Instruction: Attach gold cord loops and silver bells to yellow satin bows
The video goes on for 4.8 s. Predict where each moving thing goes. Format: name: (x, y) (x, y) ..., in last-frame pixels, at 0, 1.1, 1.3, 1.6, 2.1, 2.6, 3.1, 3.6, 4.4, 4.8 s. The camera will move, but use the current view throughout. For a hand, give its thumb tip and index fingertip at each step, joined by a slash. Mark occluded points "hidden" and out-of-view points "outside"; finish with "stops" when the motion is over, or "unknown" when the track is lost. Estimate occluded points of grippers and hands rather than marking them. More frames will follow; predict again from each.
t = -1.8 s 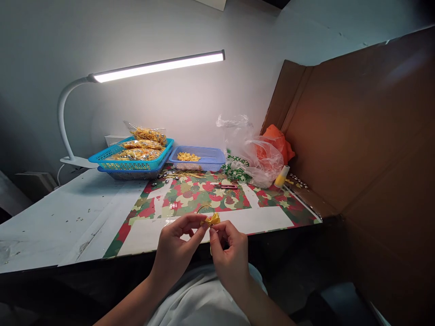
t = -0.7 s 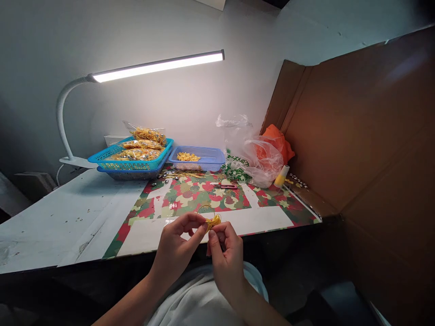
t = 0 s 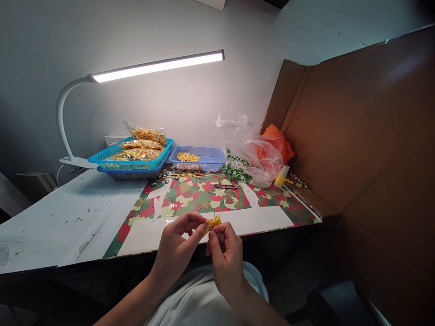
yellow satin bow with gold cord loop: (213, 223) (213, 222) (213, 223) (213, 223) (213, 226) (214, 227) (214, 228) (211, 230) stops
left hand: (207, 224)/(206, 226) (205, 226)/(205, 229) (205, 226)/(206, 229) (204, 227)/(206, 233) (203, 228)/(205, 232) (203, 229)/(203, 234) (204, 230)/(204, 234) (205, 231)/(201, 240) stops
right hand: (211, 231)/(210, 240) (212, 228)/(210, 238) (212, 228)/(210, 237) (211, 230)/(209, 237) (211, 235)/(210, 241) (212, 238)/(210, 244) (213, 238)/(211, 243) (211, 240)/(209, 247) (211, 245)/(216, 256) (211, 244)/(213, 255)

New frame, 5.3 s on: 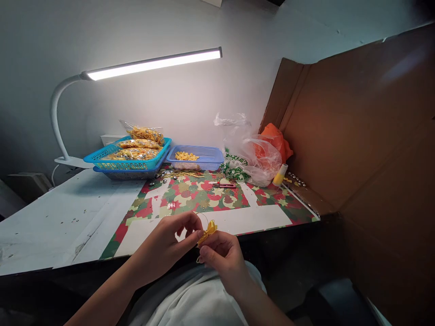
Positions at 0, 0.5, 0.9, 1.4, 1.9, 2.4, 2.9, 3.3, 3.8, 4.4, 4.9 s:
yellow satin bow with gold cord loop: (209, 231) (209, 232) (209, 233) (209, 232) (207, 226) (209, 224) (207, 224) (205, 223) (204, 218) (202, 204) (195, 183)
left hand: (201, 229)/(196, 241) (204, 228)/(197, 241) (204, 228)/(198, 242) (203, 227)/(197, 241) (196, 218)/(195, 208) (205, 223)/(201, 233) (205, 224)/(203, 232) (203, 223)/(199, 231) (204, 218)/(195, 229) (202, 203)/(196, 210) (196, 182)/(192, 187)
right hand: (198, 249)/(200, 250) (200, 248)/(201, 250) (201, 250)/(202, 251) (203, 250)/(202, 249) (200, 238)/(203, 241) (202, 234)/(199, 237) (202, 232)/(199, 237) (204, 230)/(200, 238) (202, 224)/(198, 230) (201, 207)/(198, 213) (199, 182)/(200, 181)

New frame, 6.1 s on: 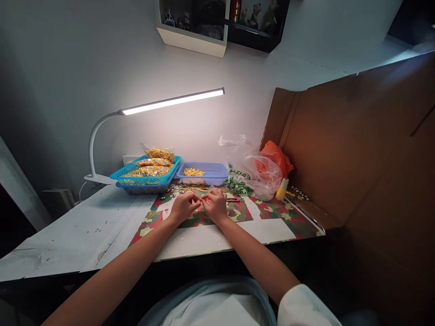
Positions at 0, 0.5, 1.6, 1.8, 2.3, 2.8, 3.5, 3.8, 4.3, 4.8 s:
yellow satin bow with gold cord loop: (200, 200) (201, 200) (191, 192) (192, 192) (199, 196) (199, 200) (198, 198) (199, 199) stops
left hand: (201, 199)/(198, 199) (201, 199)/(199, 199) (190, 191)/(187, 193) (191, 192)/(188, 193) (197, 196)/(193, 198) (200, 198)/(197, 199) (198, 198)/(196, 198) (198, 200)/(196, 199) stops
right hand: (202, 199)/(201, 200) (202, 198)/(201, 199) (239, 176)/(223, 179) (242, 177)/(222, 182) (205, 196)/(205, 198) (198, 197)/(201, 199) (222, 182)/(221, 184) (230, 179)/(229, 182) (246, 178)/(245, 177) (253, 178)/(251, 177)

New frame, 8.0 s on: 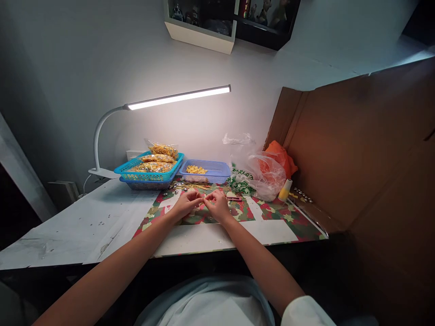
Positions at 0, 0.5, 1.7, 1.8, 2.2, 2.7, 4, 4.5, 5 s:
left hand: (204, 198)/(202, 201) (204, 196)/(203, 199) (205, 195)/(205, 196) (205, 196)/(205, 197) (206, 196)/(205, 197) (207, 198)/(205, 200) (202, 193)/(202, 195) (200, 192)/(201, 193) (197, 190)/(198, 191)
right hand: (203, 200)/(204, 203) (204, 202)/(205, 202) (206, 193)/(205, 195) (205, 193)/(204, 196) (206, 192)/(205, 196) (206, 193)/(205, 196) (209, 190)/(209, 198) (204, 199)/(212, 207) (216, 193)/(216, 199)

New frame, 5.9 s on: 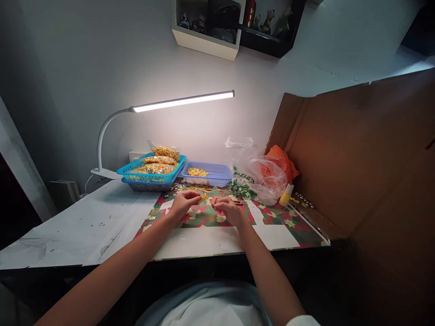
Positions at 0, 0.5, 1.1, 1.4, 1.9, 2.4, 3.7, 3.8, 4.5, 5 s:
yellow satin bow with gold cord loop: (205, 197) (211, 213) (211, 237) (212, 239) (213, 242) (214, 245) (210, 239) (209, 240) (207, 242) (209, 245)
left hand: (201, 193)/(201, 196) (210, 213)/(205, 213) (207, 239)/(204, 243) (208, 241)/(205, 244) (207, 245)/(207, 241) (207, 246)/(207, 248) (204, 239)/(204, 240) (204, 239)/(205, 240) (207, 241)/(209, 242) (205, 243)/(208, 248)
right hand: (213, 201)/(219, 209) (212, 212)/(214, 205) (219, 225)/(215, 230) (220, 223)/(215, 231) (219, 227)/(217, 231) (216, 231)/(215, 233) (225, 223)/(229, 216) (221, 233)/(225, 235) (212, 244)/(210, 252) (214, 249)/(212, 258)

